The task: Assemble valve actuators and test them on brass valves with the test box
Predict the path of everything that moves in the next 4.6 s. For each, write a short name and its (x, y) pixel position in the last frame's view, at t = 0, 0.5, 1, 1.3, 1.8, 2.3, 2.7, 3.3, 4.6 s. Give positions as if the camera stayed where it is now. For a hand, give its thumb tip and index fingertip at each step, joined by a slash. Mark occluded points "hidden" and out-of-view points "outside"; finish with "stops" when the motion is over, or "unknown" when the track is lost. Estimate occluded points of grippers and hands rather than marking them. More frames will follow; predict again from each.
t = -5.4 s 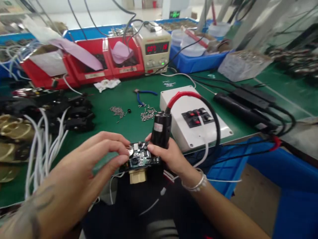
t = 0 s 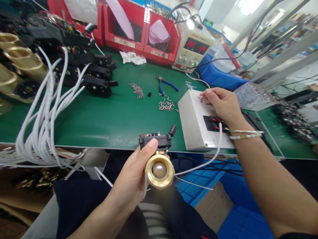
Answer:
left hand: (156, 137)/(162, 147) (159, 138)/(163, 145) (161, 140)/(165, 144) (158, 140)/(163, 146) (157, 140)/(162, 147) (158, 140)/(163, 147) (159, 139)/(163, 150) (155, 138)/(160, 145) (178, 170)/(151, 142)
right hand: (203, 92)/(200, 96) (197, 98)/(197, 96) (200, 91)/(199, 96) (203, 87)/(200, 99) (204, 85)/(200, 99) (205, 85)/(200, 99) (208, 80)/(204, 101) (198, 91)/(200, 96) (198, 95)/(200, 96)

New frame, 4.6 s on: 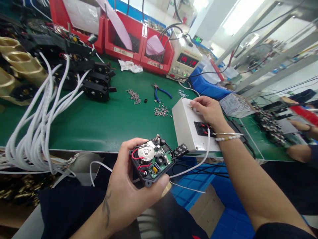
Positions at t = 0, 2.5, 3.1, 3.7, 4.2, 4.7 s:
black valve actuator with brass valve and white cable: (152, 161) hidden hidden (132, 122) (145, 144) (146, 148)

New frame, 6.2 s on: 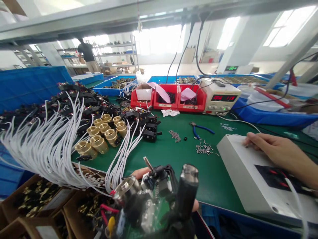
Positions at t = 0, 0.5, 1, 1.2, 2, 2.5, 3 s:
black valve actuator with brass valve and white cable: (185, 207) (188, 209) (190, 211) (199, 203) (202, 205) (204, 209) (203, 210)
right hand: (244, 132)/(245, 146) (243, 132)/(245, 145) (239, 130)/(244, 144) (244, 128)/(247, 147) (237, 142)/(239, 142) (237, 143)/(237, 142) (239, 140)/(240, 143)

